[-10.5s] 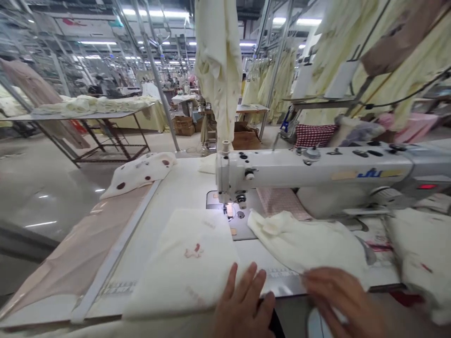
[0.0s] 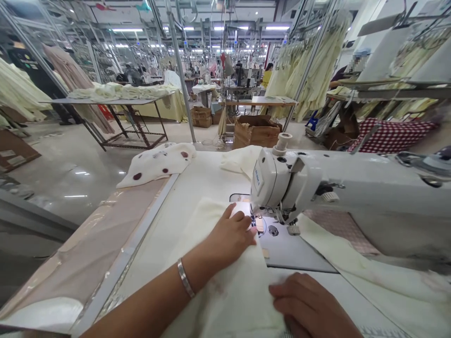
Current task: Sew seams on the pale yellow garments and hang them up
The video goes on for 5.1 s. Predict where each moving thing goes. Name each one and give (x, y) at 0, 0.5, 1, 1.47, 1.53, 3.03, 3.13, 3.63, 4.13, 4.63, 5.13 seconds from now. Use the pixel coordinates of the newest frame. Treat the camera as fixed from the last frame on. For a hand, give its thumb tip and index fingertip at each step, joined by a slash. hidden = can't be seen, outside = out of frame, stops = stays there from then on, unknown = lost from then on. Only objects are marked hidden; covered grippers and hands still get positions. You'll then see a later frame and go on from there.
pale yellow printed garment: (225, 282) (199, 273) (204, 249) (207, 218) (207, 215) (215, 303) (221, 328) hidden hidden (203, 291) (190, 305)
left hand: (255, 237)/(250, 235) (269, 291)/(275, 288) (273, 306)/(263, 279) (253, 247)/(252, 244) (253, 246)/(251, 244) (243, 225)/(239, 230) (259, 248)/(252, 254) unknown
right hand: (286, 302)/(277, 307) (285, 304)/(279, 314) (281, 294)/(266, 290) (267, 241)/(257, 238) (267, 241)/(257, 238) unknown

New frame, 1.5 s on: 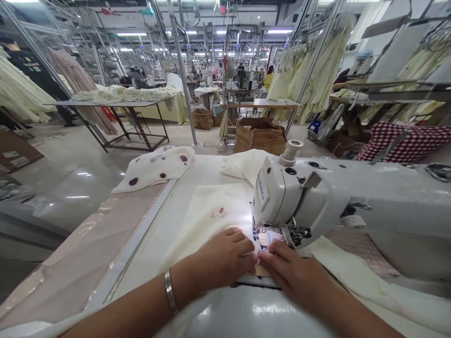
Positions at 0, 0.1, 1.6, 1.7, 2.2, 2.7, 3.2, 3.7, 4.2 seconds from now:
pale yellow printed garment: (204, 230) (205, 226) (211, 335) outside hidden hidden (198, 319) outside (181, 283)
left hand: (256, 265)/(254, 261) (255, 264)/(254, 260) (244, 240)/(240, 245) (263, 272)/(255, 278) unknown

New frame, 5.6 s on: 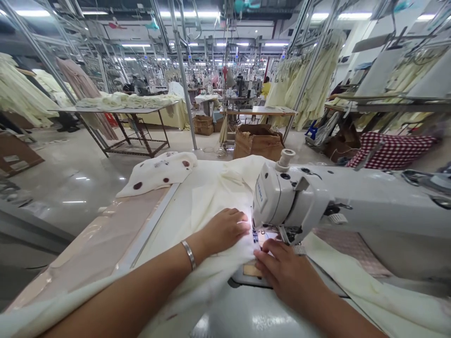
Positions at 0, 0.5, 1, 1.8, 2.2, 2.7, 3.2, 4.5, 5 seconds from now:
pale yellow printed garment: (208, 258) (202, 259) (187, 256) (168, 260) (164, 261) (167, 259) (173, 259) (169, 251) (176, 243)
left hand: (248, 232)/(246, 232) (249, 267)/(260, 258) (171, 287)/(183, 254) (232, 262)/(231, 255) (242, 273)/(237, 269) (236, 256)/(239, 259) (254, 281)/(257, 270) (250, 268)/(255, 252) (249, 251)/(250, 248)
right hand: (262, 258)/(255, 251) outside (235, 291)/(222, 266) (258, 327)/outside (256, 300)/(253, 276) (260, 287)/(253, 266) (283, 269)/(277, 274) unknown

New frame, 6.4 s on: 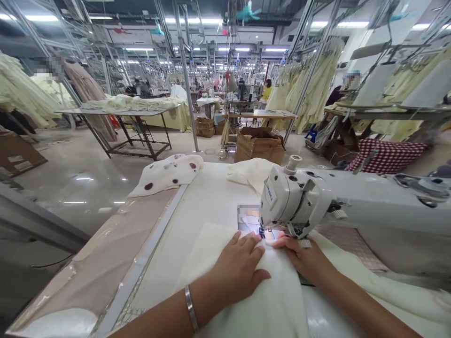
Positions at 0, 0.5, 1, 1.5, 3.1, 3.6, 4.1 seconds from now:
pale yellow printed garment: (250, 296) (251, 297) (253, 295) (247, 283) hidden hidden (93, 305)
left hand: (270, 274)/(267, 250) (269, 270)/(265, 246) (268, 262)/(262, 242) (267, 251)/(259, 231) unknown
right hand: (285, 240)/(274, 245) (285, 237)/(274, 239) (278, 262)/(270, 240) (276, 249)/(272, 242) (290, 280)/(278, 258) unknown

